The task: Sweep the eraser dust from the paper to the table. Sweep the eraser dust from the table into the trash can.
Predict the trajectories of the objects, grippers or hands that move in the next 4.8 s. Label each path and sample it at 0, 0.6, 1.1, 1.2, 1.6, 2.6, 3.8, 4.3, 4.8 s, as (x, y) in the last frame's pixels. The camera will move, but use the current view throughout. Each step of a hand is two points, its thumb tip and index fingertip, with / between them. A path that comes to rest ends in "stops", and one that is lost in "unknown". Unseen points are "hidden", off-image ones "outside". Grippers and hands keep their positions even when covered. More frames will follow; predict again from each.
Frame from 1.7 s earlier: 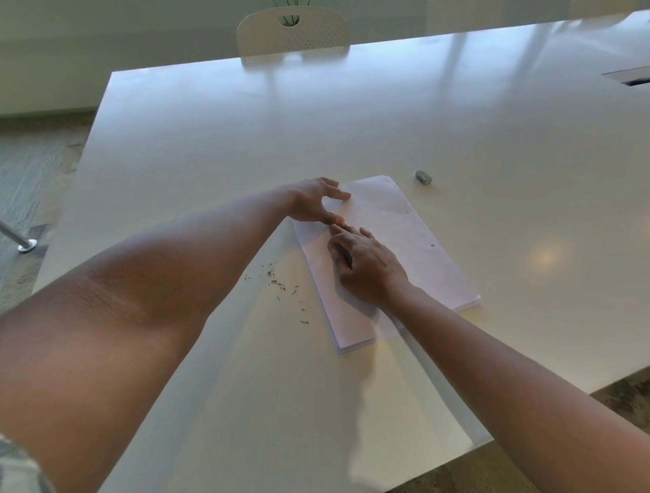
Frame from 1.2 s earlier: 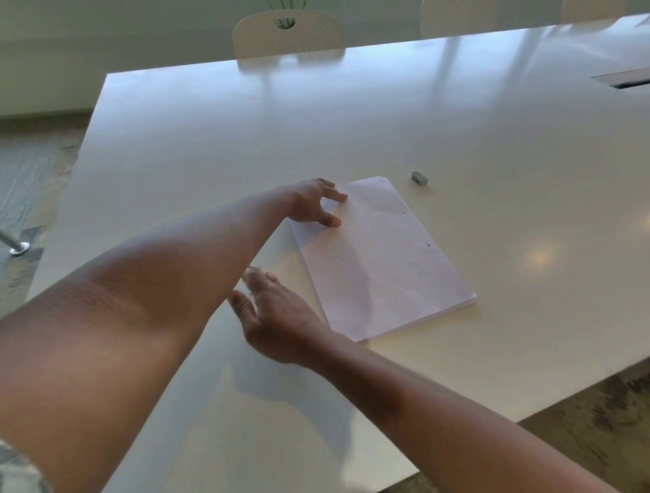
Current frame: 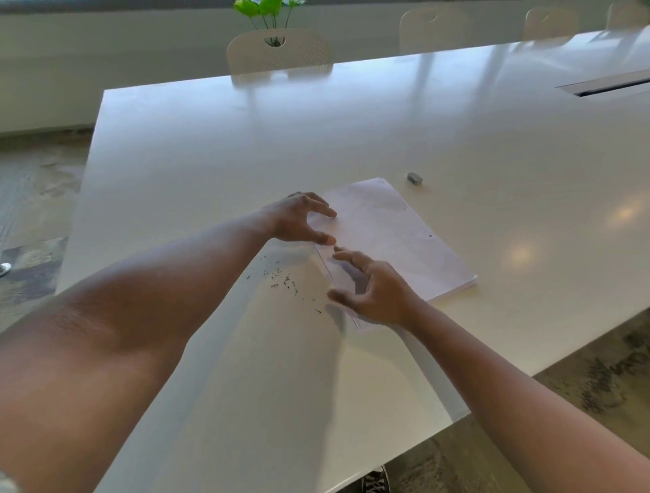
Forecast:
left hand: (335, 240)/(335, 213) (333, 242)/(334, 213) (337, 241)/(341, 210) (339, 239)/(346, 209) (347, 253)/(347, 233) (258, 263)/(271, 242) (207, 248)/(205, 227) (216, 229)/(217, 212) (225, 223)/(225, 206)
right hand: (327, 295)/(334, 255) (353, 288)/(360, 266) (354, 295)/(352, 277) (361, 294)/(357, 277) (366, 322)/(362, 295) (281, 371)/(288, 335) (244, 283)/(263, 262) (252, 235)/(275, 223) (262, 221)/(257, 233)

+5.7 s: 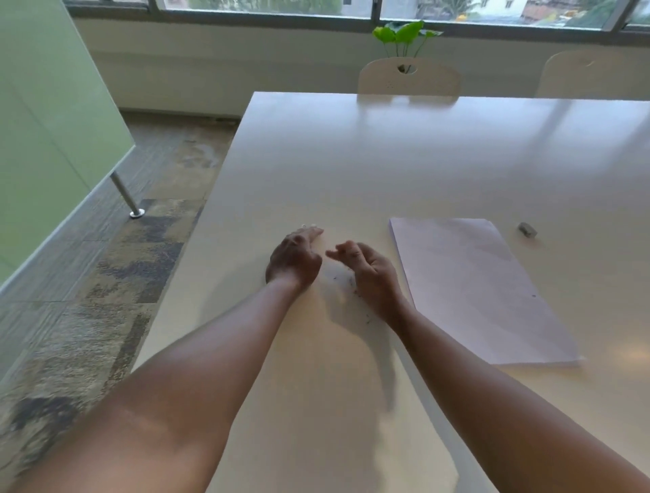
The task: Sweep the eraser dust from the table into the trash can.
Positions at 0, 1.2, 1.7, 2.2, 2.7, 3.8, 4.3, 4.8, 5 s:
dark eraser dust: (347, 289) hidden (299, 277) (329, 293) (311, 298) (311, 298) (311, 298) (311, 298) (316, 296)
left hand: (308, 249)/(317, 227) (274, 243)/(289, 227) stops
right hand: (347, 244)/(336, 251) (309, 265)/(302, 264) (322, 264)/(320, 264) (347, 260)/(343, 262) (347, 238)/(328, 250) (338, 248)/(334, 240) (320, 338)/(325, 271) (342, 350)/(327, 271) (328, 302)/(333, 262)

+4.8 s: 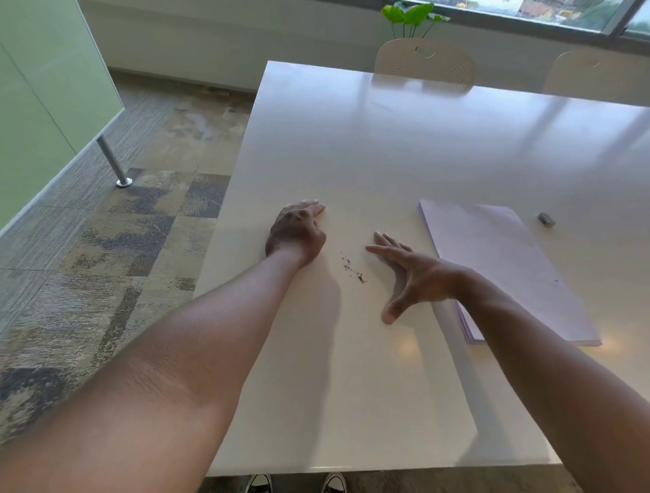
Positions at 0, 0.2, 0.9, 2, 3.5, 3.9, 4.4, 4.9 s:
dark eraser dust: (353, 271) (354, 271) (354, 271) (349, 272) (340, 273) (341, 274) (333, 279) (333, 280)
right hand: (387, 323)/(364, 248) (366, 278)/(368, 240) (367, 248)/(368, 240) (357, 236)/(350, 233) (350, 261)/(341, 249) (363, 273)/(358, 252) (352, 279)/(350, 247) (358, 280)/(352, 245)

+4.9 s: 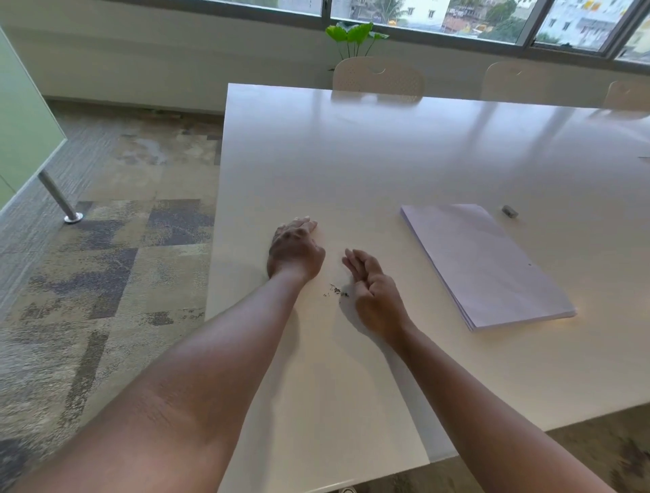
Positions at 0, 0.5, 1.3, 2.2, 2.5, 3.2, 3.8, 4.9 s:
dark eraser dust: (338, 292) (332, 293) (329, 299) (326, 299) (325, 297) (325, 296) (324, 298) (318, 301)
right hand: (363, 288)/(351, 256) (361, 286)/(347, 251) (351, 284)/(339, 256) (329, 309)/(337, 265) (326, 292)/(337, 255) (330, 290)/(327, 263) (331, 275)/(330, 251) (323, 272)/(349, 252)

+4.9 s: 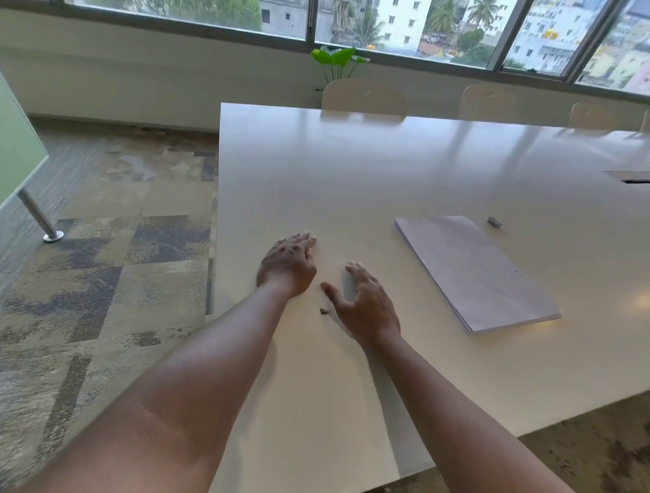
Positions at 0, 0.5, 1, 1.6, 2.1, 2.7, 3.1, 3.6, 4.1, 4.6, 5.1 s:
dark eraser dust: (324, 311) (324, 311) (324, 311) (324, 311) (324, 311) (324, 311) (324, 311) (311, 316) (297, 322) (292, 332) (284, 335)
left hand: (306, 247)/(310, 232) (303, 250)/(307, 233) (303, 254)/(307, 238) (290, 268)/(303, 250) (290, 268)/(303, 250) (281, 284)/(298, 260) (267, 287)/(287, 266) (263, 292)/(283, 269) (266, 296)/(283, 269) stops
right hand: (326, 283)/(349, 263) (375, 268)/(392, 269) (311, 274)/(308, 264) (338, 258)/(321, 258) (324, 274)/(305, 273) (340, 302)/(341, 287) (336, 314)/(342, 290) (322, 323)/(330, 296) (302, 334)/(300, 305) (303, 331)/(300, 298) (304, 318)/(298, 293)

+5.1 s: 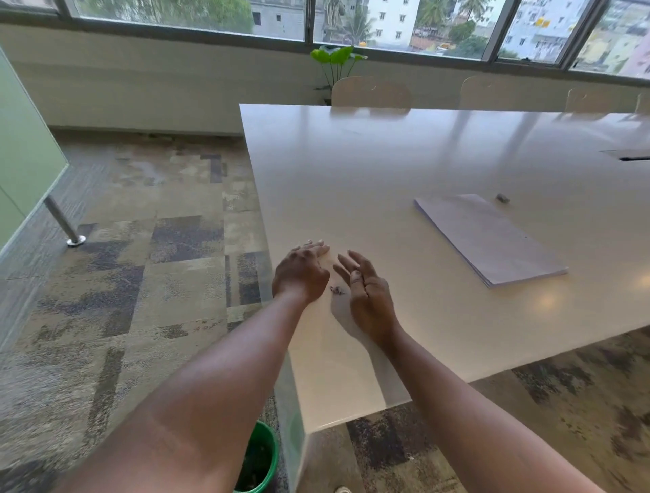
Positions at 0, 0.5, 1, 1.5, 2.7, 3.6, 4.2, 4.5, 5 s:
dark eraser dust: (336, 291) (332, 293) (332, 293) (332, 293) (325, 294) (325, 298) stops
left hand: (319, 262)/(327, 243) (315, 260)/(327, 242) (306, 263)/(327, 244) stops
right hand: (353, 275)/(344, 257) (349, 272)/(340, 253) (352, 273)/(346, 252) (376, 259)/(367, 242) (343, 295)/(330, 272) (346, 276)/(339, 256) (326, 287)/(337, 258) (324, 286)/(340, 255) (320, 288)/(340, 253)

